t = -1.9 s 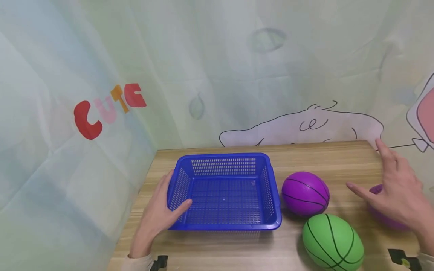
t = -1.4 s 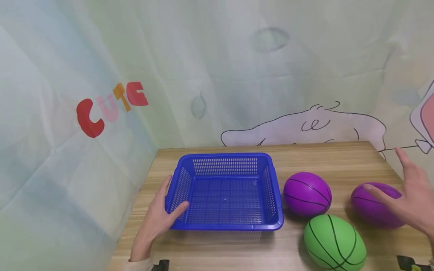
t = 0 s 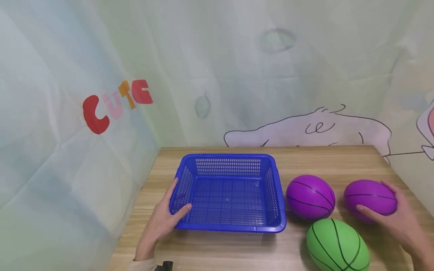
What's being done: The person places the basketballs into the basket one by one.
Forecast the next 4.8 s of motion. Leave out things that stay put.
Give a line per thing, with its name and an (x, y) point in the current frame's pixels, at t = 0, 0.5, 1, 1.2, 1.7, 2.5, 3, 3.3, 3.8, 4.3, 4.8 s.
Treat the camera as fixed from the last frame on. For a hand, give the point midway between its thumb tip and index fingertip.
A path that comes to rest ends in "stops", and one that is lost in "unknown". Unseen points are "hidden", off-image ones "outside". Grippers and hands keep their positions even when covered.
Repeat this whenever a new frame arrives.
purple basketball: (370, 201) (377, 192) (368, 176) (361, 173) (335, 162) (304, 152) (278, 156) (269, 161) (262, 172) (253, 190) (248, 202)
right hand: (363, 191) (370, 182) (360, 169) (354, 165) (331, 156) (299, 147) (274, 150) (264, 156) (254, 166) (242, 185) (236, 197)

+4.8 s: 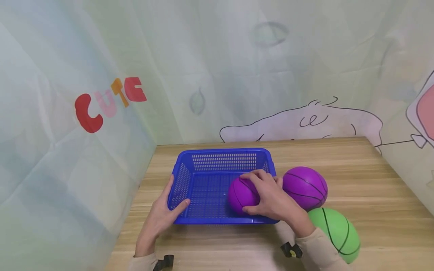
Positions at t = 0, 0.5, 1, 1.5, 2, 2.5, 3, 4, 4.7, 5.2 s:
green basketball: (334, 234) (334, 234) (334, 234) (334, 234) (334, 234) (334, 234) (334, 234) (332, 241) stops
right hand: (234, 192) (238, 189) (243, 182) (269, 159) (314, 152) (339, 173) (340, 196) (328, 222) (325, 226) (324, 226)

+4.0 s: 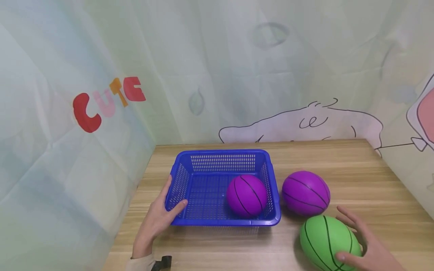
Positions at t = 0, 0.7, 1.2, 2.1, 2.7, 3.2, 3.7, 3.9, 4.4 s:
green basketball: (330, 244) (328, 245) (328, 246) (329, 240) (317, 229) (294, 196) (283, 177) (280, 173) (258, 165)
right hand: (327, 225) (323, 228) (322, 228) (326, 221) (315, 210) (292, 181) (279, 165) (275, 162) (253, 154)

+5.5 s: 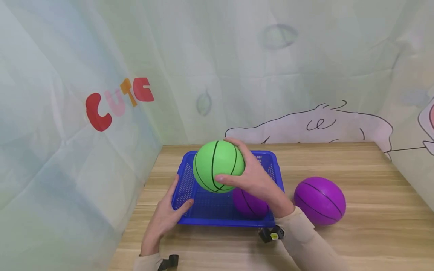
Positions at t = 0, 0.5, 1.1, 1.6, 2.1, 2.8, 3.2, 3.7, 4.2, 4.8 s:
green basketball: (218, 166) (211, 168) (209, 174) (208, 179) (208, 181) (202, 193) (200, 198) (200, 198) (214, 197) (214, 197)
right hand: (212, 157) (205, 158) (202, 164) (199, 170) (197, 174) (194, 186) (193, 186) (194, 185) (220, 167) (280, 155)

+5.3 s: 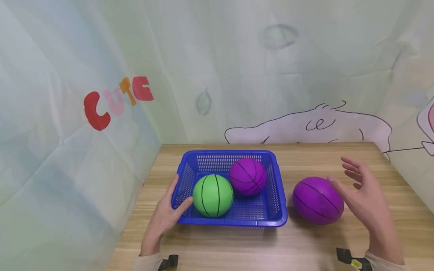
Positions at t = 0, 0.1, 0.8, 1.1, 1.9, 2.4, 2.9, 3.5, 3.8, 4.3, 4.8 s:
purple basketball: (318, 200) (318, 200) (318, 200) (318, 200) (324, 180) (282, 148) (243, 144) (214, 145) (213, 149) (205, 156) (204, 156)
right hand: (325, 165) (326, 170) (322, 185) (318, 192) (320, 175) (279, 148) (239, 141) (208, 143) (207, 147) (200, 152) (209, 156)

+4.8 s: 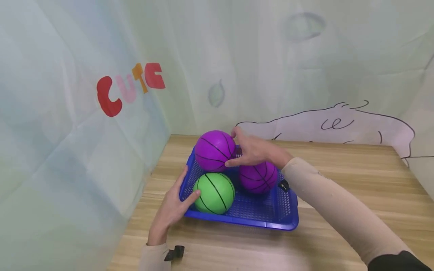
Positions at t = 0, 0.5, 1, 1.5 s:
right hand: (220, 151) (228, 149) (228, 153) (244, 167)

